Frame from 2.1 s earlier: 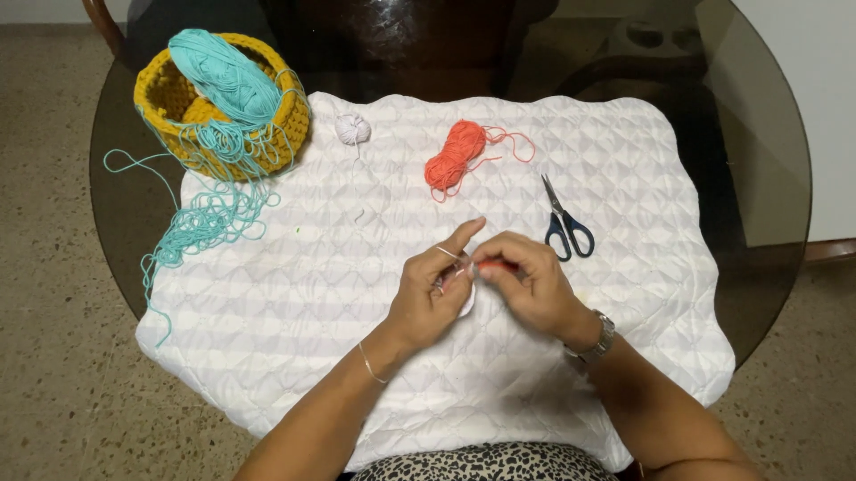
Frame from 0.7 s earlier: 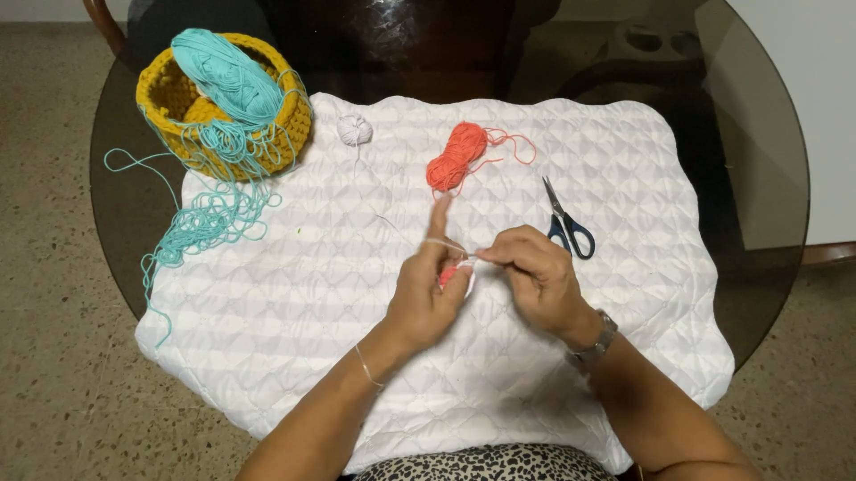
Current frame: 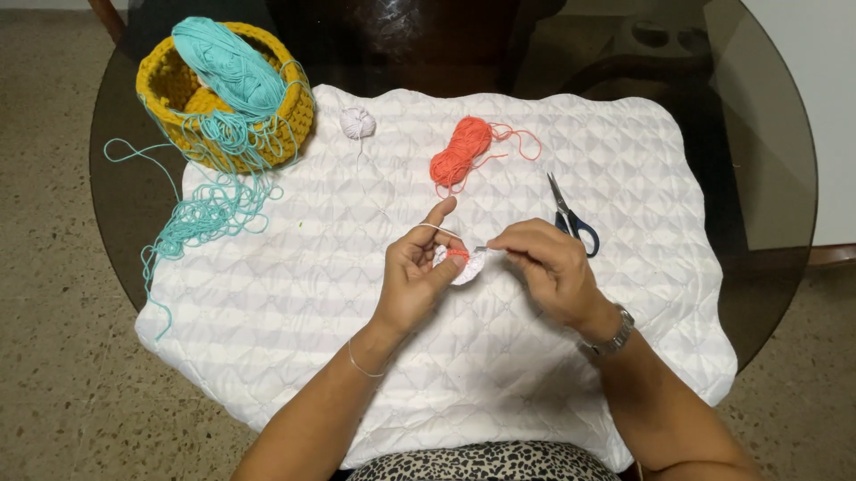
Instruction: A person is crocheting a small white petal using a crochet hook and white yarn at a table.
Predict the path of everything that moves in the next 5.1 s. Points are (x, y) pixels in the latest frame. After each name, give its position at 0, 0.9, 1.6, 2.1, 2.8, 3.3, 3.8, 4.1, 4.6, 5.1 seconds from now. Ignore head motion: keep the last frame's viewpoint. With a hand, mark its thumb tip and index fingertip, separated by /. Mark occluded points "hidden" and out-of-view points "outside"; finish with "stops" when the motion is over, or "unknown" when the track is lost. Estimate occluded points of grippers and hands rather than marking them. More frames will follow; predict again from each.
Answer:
crochet hook with orange handle: (522, 246) (533, 252) (520, 253) (505, 264) (530, 240) (508, 270) (514, 254) (522, 248) (504, 269) (502, 274)
left hand: (467, 261)/(458, 209) (469, 258)/(456, 206) (464, 254)/(461, 204) (477, 264)/(483, 222) (466, 259)/(466, 211) (473, 264)/(474, 218) (471, 259)/(460, 219) (469, 261)/(461, 215) (478, 269)/(485, 222) (481, 270)/(472, 217)
right hand: (505, 249)/(489, 242) (509, 257)/(478, 250) (512, 256)/(482, 249) (488, 260)/(469, 252) (517, 242)/(494, 247) (483, 270)/(475, 248) (494, 253)/(491, 245) (510, 248)/(489, 251) (484, 270)/(472, 257) (486, 267)/(485, 235)

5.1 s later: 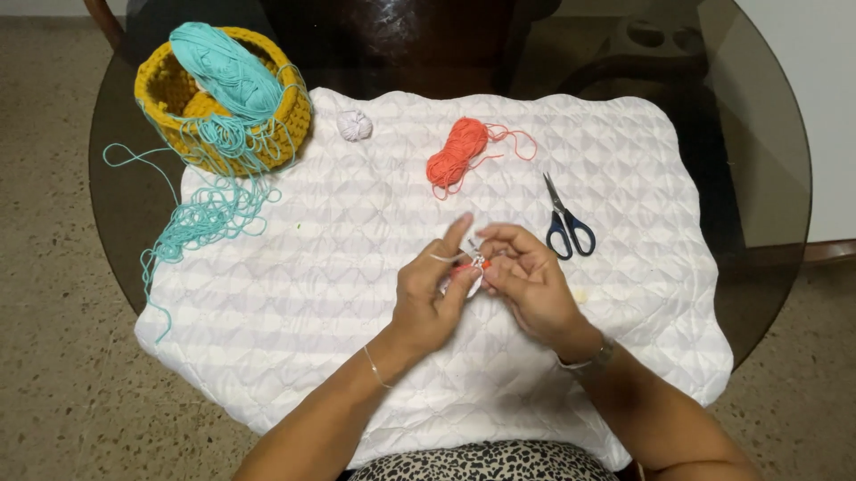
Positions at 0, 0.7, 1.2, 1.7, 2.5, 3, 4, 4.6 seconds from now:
crochet hook with orange handle: (498, 274) (539, 251) (537, 253) (526, 254) (497, 272) (531, 244) (503, 263) (515, 265)
left hand: (475, 270)/(466, 217) (465, 260)/(463, 218) (467, 262)/(467, 219) (462, 257)/(459, 250) (475, 267)/(471, 241) (465, 261)/(462, 213) (473, 268)/(462, 213) (465, 268)/(451, 210)
right hand: (482, 267)/(480, 235) (516, 257)/(478, 260) (521, 256)/(476, 257) (511, 263)/(472, 252) (481, 270)/(479, 251) (524, 245)/(491, 251) (485, 259)/(478, 250) (495, 257)/(483, 255)

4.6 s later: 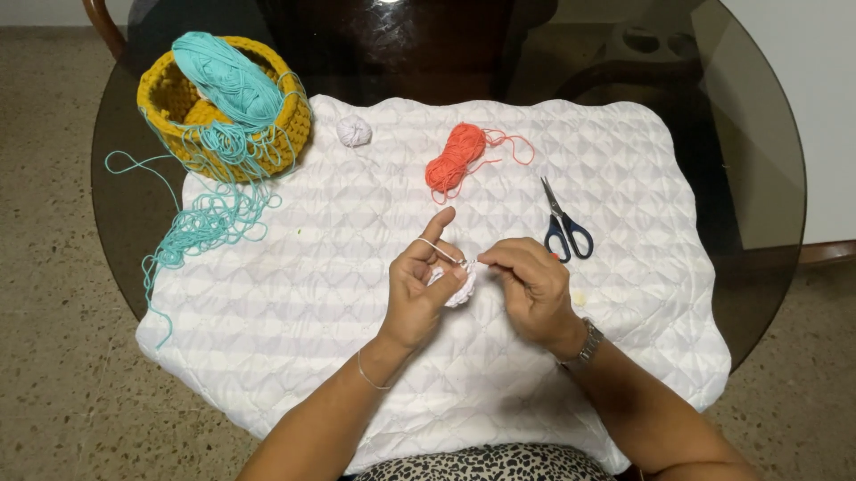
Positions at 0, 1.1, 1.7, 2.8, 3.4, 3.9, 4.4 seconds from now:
crochet hook with orange handle: (512, 267) (521, 250) (499, 277) (528, 253) (496, 277) (516, 267) (496, 273)
left hand: (463, 271)/(448, 214) (463, 273)/(462, 218) (471, 275)/(478, 238) (463, 267)/(458, 216) (477, 271)/(449, 209) (468, 266)/(464, 219) (474, 270)/(454, 213)
right hand: (493, 260)/(480, 257) (517, 257)/(487, 260) (486, 275)/(474, 263) (513, 254)/(477, 259) (484, 275)/(479, 260) (502, 263)/(473, 252) (481, 273)/(472, 256)

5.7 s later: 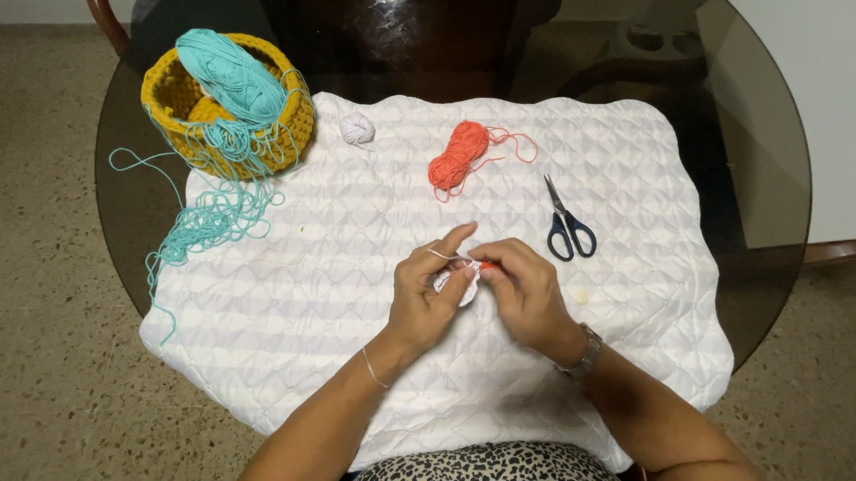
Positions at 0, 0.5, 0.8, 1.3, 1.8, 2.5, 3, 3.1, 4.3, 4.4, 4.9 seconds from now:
crochet hook with orange handle: (500, 267) (505, 267) (520, 249) (515, 264) (511, 272) (503, 273) (500, 272) (499, 283) (528, 258) (523, 262) (501, 273)
small white and coral crochet flower: (457, 282) (451, 279) (448, 280) (446, 281) (447, 280) (462, 285) (473, 272) (465, 277) (448, 269) (449, 271) (461, 277)
left hand: (472, 272)/(472, 226) (466, 262)/(443, 211) (463, 266)/(446, 218) (459, 263)/(449, 218) (459, 262)/(460, 224) (481, 279)/(478, 235) (478, 276)/(473, 230) (473, 274)/(464, 222) (457, 262)/(457, 238) (457, 261)/(454, 216) (473, 269)/(470, 224)
right hand: (482, 262)/(469, 254) (490, 258)/(477, 253) (501, 254)/(484, 260) (488, 263)/(481, 262) (488, 270)/(481, 266) (491, 271)/(480, 254) (491, 264)/(482, 247) (492, 267)/(484, 234) (507, 256)/(472, 260) (514, 261)/(471, 259) (482, 272)/(470, 256)

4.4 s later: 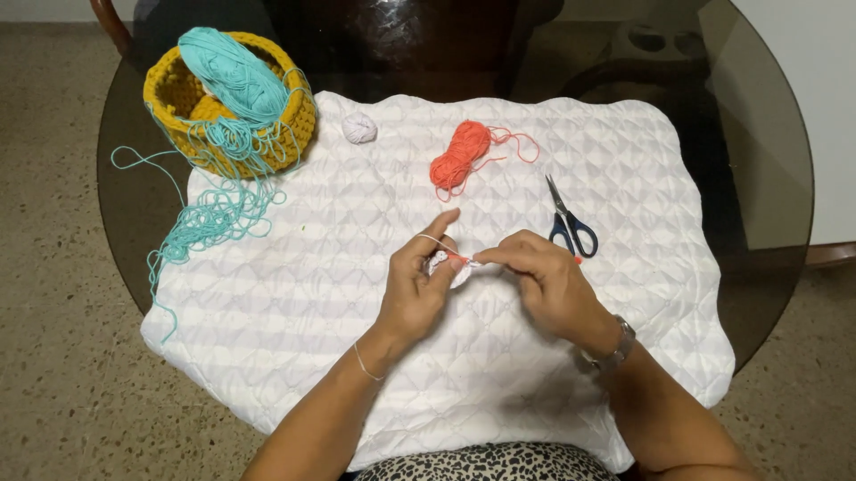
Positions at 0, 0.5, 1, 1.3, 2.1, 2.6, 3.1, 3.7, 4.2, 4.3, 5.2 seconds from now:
crochet hook with orange handle: (524, 261) (503, 271) (528, 249) (522, 253) (507, 272) (515, 259) (527, 254) (504, 275) (513, 273) stops
small white and coral crochet flower: (451, 269) (463, 275) (452, 276) (450, 277) (459, 281) (453, 279) (448, 280) (457, 280) (455, 283) (456, 285) (457, 290)
left hand: (459, 259)/(455, 214) (474, 267)/(472, 222) (469, 265)/(456, 210) (464, 264)/(470, 224) (471, 271)/(453, 210) (463, 261)/(436, 204) (457, 265)/(438, 211) (466, 267)/(461, 220) (465, 268)/(447, 212) (465, 268)/(443, 209) (463, 273)/(455, 220)
right hand: (515, 260)/(472, 258) (484, 270)/(471, 254) (521, 251)/(491, 252) (512, 254)/(490, 254) (492, 266)/(475, 255) (494, 258)/(484, 246) (500, 259)/(485, 262) (492, 271)/(481, 259) (492, 268)/(473, 259) (495, 267)/(474, 258) (504, 272)/(472, 266)

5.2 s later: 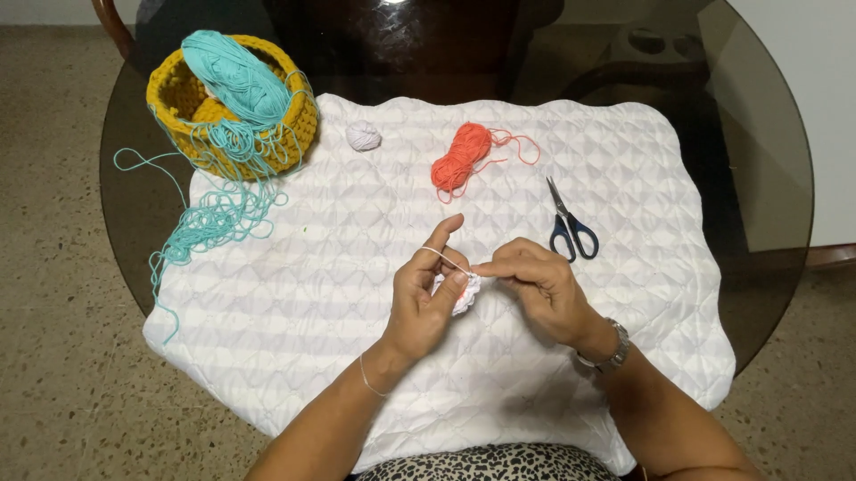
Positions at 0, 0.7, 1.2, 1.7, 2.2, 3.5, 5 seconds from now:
crochet hook with orange handle: (520, 275) (519, 274) (510, 284) (534, 260) (520, 279) (509, 284) (524, 261)
small white and coral crochet flower: (459, 291) (467, 298) (469, 304) (463, 295) (449, 314) (455, 294) (443, 309)
left hand: (465, 274)/(457, 222) (477, 277)/(466, 225) (482, 284)/(465, 228) (468, 273)/(447, 218) (469, 292)/(498, 268) (475, 283)/(470, 227) (460, 285)/(469, 227)
right hand: (506, 273)/(474, 267) (497, 272)/(484, 264) (487, 280)/(465, 273) (517, 261)/(496, 258) (497, 279)/(487, 286) (481, 280)/(474, 275) (511, 262)/(494, 268)

